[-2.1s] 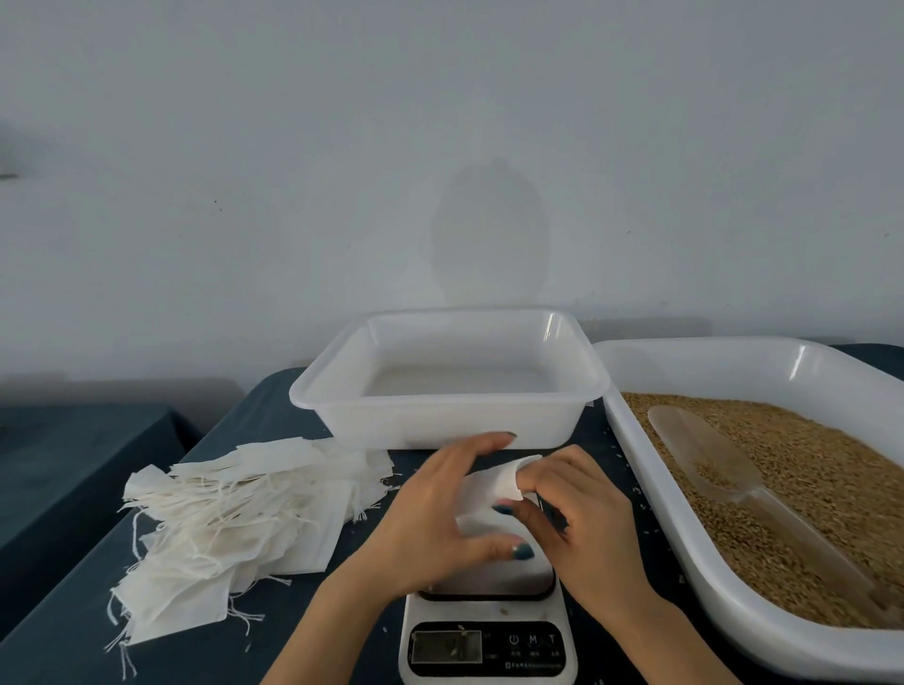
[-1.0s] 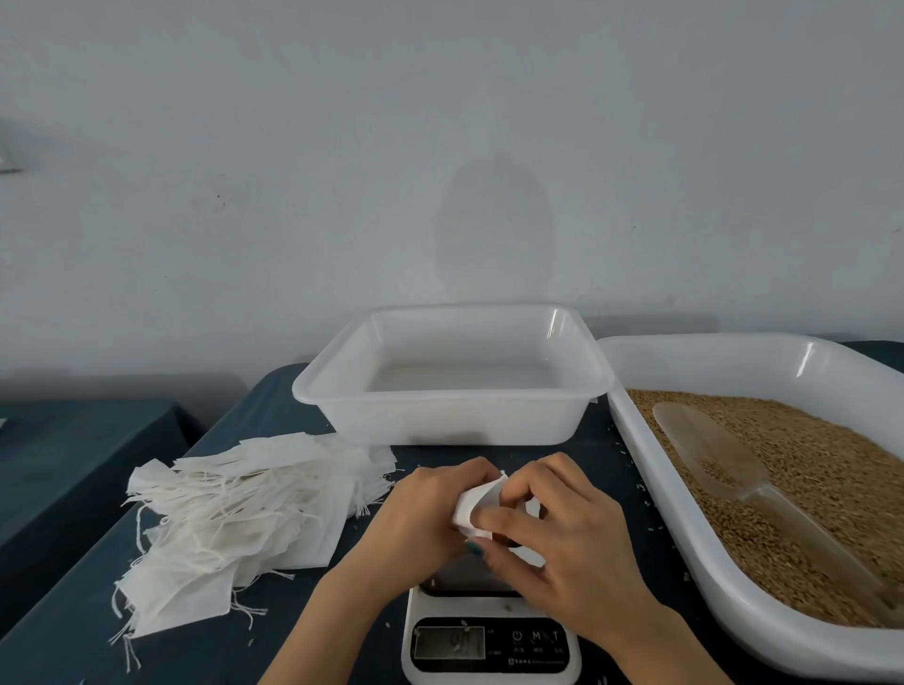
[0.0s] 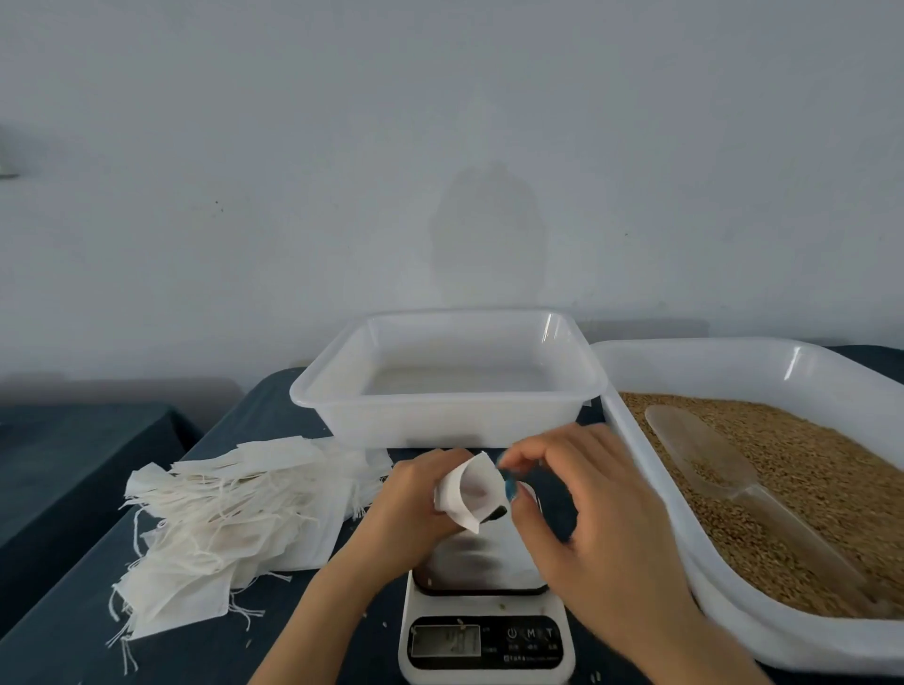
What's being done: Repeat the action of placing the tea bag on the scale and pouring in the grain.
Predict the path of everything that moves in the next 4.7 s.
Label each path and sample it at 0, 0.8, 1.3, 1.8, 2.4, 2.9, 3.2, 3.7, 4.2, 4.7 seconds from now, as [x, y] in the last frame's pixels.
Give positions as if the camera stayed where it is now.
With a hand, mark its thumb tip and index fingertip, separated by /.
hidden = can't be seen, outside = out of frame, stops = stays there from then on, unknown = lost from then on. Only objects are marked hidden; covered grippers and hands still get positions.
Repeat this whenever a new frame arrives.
white drawstring tea bag: [470, 491] [467, 495] [470, 496] [463, 480] [455, 475] [465, 483] [471, 491] [471, 490] [465, 491] [461, 481]
clear plastic scoop: [736, 482] [715, 466] [692, 453] [719, 428] [586, 422] [566, 443] [564, 444] [554, 431] [552, 420] [599, 411]
left hand: [489, 507]/[487, 491] [477, 519]/[486, 484] [480, 524]/[482, 502] [502, 493]/[482, 481] [477, 492]/[475, 467] [485, 504]/[486, 466] [500, 513]/[495, 476] [507, 514]/[502, 469] [505, 503]/[500, 469] [493, 467]/[489, 493]
right hand: [515, 488]/[502, 465] [700, 473]/[730, 471] [684, 468]/[699, 449] [706, 440]/[716, 453] [621, 425]/[602, 422] [599, 427]/[578, 414] [590, 417]/[567, 402] [580, 392]/[556, 383] [588, 381]/[565, 373] [633, 422]/[617, 416]

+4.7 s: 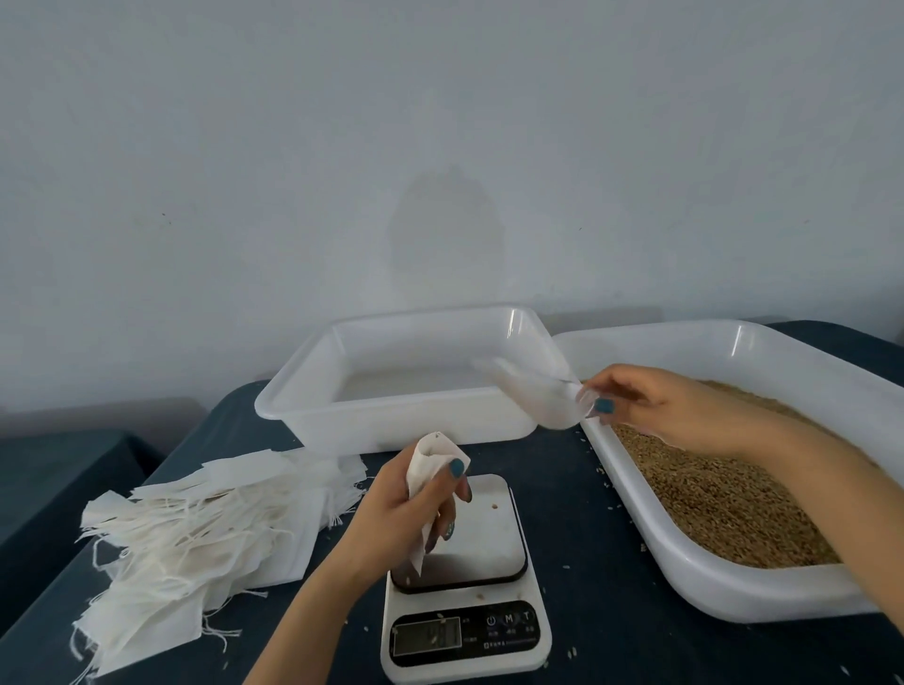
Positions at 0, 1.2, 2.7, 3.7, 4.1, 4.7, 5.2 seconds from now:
white drawstring tea bag: [431, 477] [476, 495] [513, 504] hidden hidden hidden hidden
clear plastic scoop: [558, 398] [676, 457] stops
left hand: [461, 461]/[459, 487] [475, 472]/[476, 490] [515, 486]/[519, 467] [461, 379]/[455, 398] [429, 373]/[430, 388] [328, 472]/[305, 474] [304, 480]/[308, 458]
right hand: [591, 406]/[577, 402] [505, 446]/[512, 459] [549, 455]/[563, 492] [544, 460]/[560, 496] stops

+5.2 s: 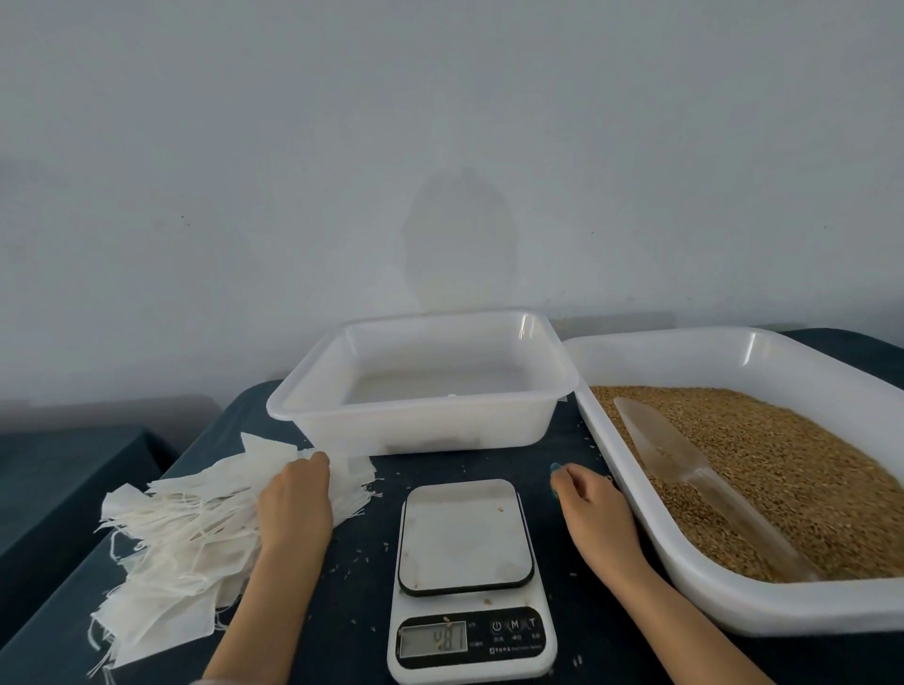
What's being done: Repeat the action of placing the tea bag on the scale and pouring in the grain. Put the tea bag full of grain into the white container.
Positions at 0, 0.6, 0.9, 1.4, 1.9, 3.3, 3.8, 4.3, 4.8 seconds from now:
white drawstring tea bag: [275, 453] [223, 471] [219, 469] [275, 400] [465, 428] [467, 491] [473, 490] [475, 488] [463, 465]
left hand: [315, 481]/[319, 459] [247, 487]/[262, 481] [247, 472]/[258, 467] [254, 427]/[263, 409] [424, 468]/[457, 415] [444, 465]/[438, 468] [454, 469]/[446, 471] [457, 473]/[419, 496] [433, 452]/[400, 486]
right hand: [551, 467]/[565, 504] [552, 466]/[566, 503] [551, 466]/[566, 504] [553, 466]/[564, 503] [513, 475]/[511, 444] [495, 496]/[499, 467] [501, 487]/[516, 463] [512, 478]/[510, 467] [479, 522]/[491, 467]

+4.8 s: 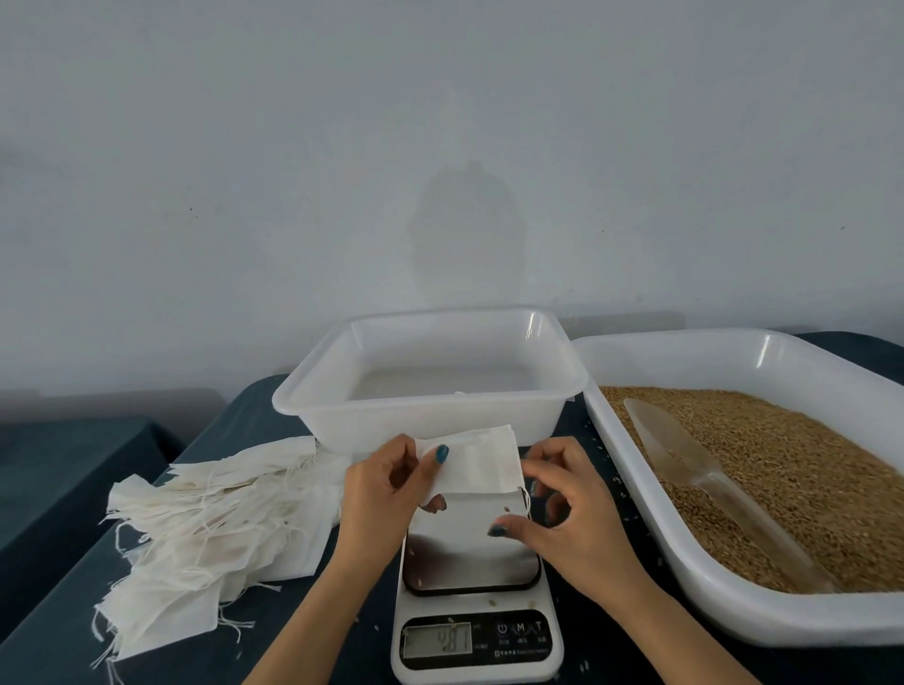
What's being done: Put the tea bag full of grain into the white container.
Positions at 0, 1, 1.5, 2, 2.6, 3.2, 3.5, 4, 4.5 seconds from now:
white drawstring tea bag: [470, 463] [481, 477] [474, 493] [478, 489] [481, 497] [478, 495] [472, 488] [463, 482] [457, 483]
left hand: [439, 449]/[406, 483] [448, 456]/[452, 436] [477, 482]/[477, 468] [471, 465]/[471, 464] [507, 540]/[493, 448] [480, 524]/[475, 480] [471, 512]/[467, 473] [465, 505]/[460, 480] [463, 506]/[458, 481]
right hand: [486, 522]/[498, 466] [512, 490]/[504, 473] [492, 513]/[492, 481] [500, 513]/[499, 497] [493, 504]/[504, 501] [480, 529]/[497, 508] [516, 492]/[522, 471] [643, 417]/[672, 421] [707, 469]/[712, 463]

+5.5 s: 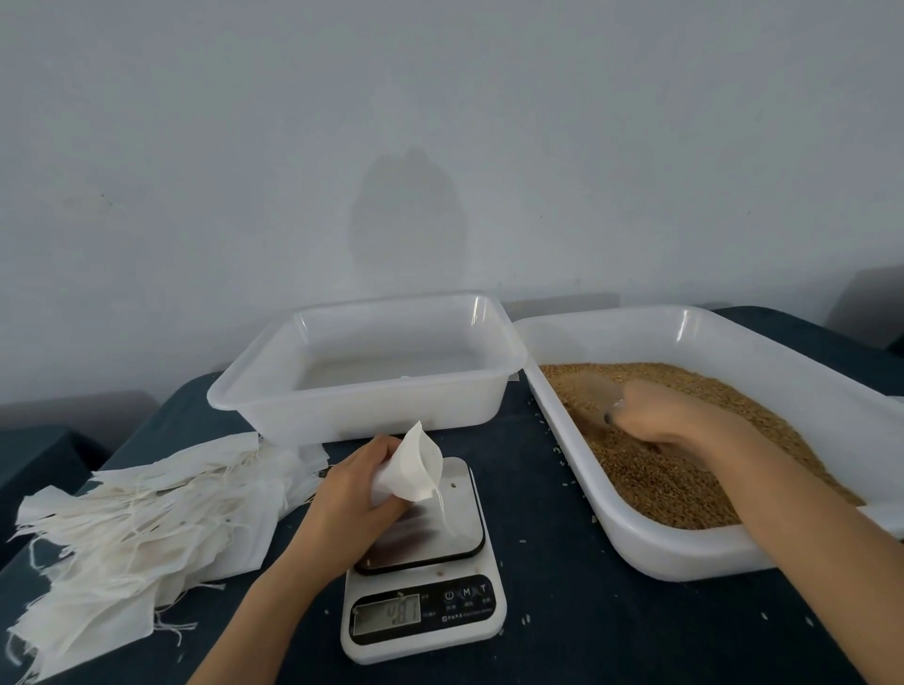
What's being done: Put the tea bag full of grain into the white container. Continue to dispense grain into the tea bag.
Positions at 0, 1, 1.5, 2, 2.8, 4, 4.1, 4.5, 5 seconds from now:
clear plastic scoop: [605, 407] [495, 398] [484, 418] [473, 421] [461, 402] [605, 402] [611, 430] [614, 433] [619, 437]
white drawstring tea bag: [410, 468] [387, 450] [403, 465] [402, 472] [398, 471] [387, 444] [405, 453] [406, 485] [402, 493]
left hand: [415, 489]/[412, 461] [406, 466]/[398, 440] [430, 485]/[412, 432] [439, 495]/[411, 432] [431, 475]/[412, 432] [387, 414]/[426, 411] [399, 419]/[432, 410] [379, 457]/[395, 434] [384, 444]/[385, 434]
right hand: [610, 416]/[614, 415] [530, 388]/[502, 371] [514, 403]/[481, 381] [498, 403]/[468, 375] [482, 383]/[456, 351] [620, 401]/[649, 417] [621, 430]/[655, 429] [510, 387]/[512, 387] [479, 440]/[486, 461]

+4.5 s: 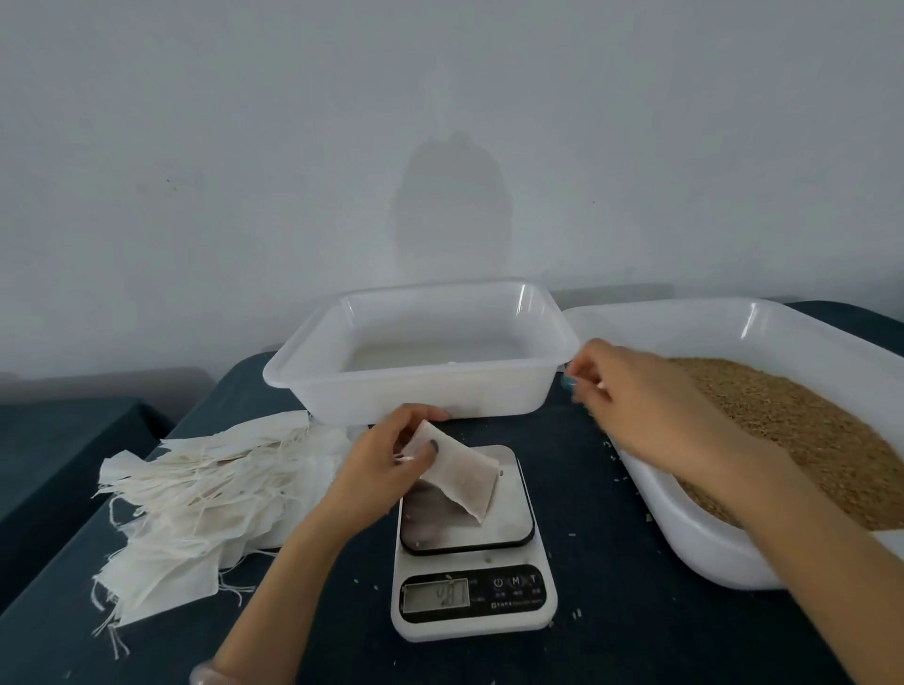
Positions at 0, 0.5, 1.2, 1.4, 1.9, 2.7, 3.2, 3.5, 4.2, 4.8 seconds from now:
white drawstring tea bag: [455, 470] [451, 478] [445, 477] [450, 478] [471, 374] [491, 353] hidden hidden hidden hidden
white drawstring tea bag: hidden hidden hidden hidden hidden hidden [270, 421] [266, 422] [214, 434] [275, 386]
left hand: [428, 441]/[445, 419] [434, 429]/[434, 419] [405, 411]/[408, 432] [422, 430]/[410, 462] [445, 350]/[450, 332] [474, 350]/[498, 354] [324, 444]/[321, 441] [317, 464]/[323, 462] [246, 445]/[258, 452] [248, 376]/[249, 383]
right hand: [567, 377]/[569, 377] [528, 430]/[535, 452] [533, 446]/[544, 468] [531, 445]/[544, 468] [527, 447]/[543, 471] [525, 451]/[542, 474] [521, 452]/[535, 474] stops

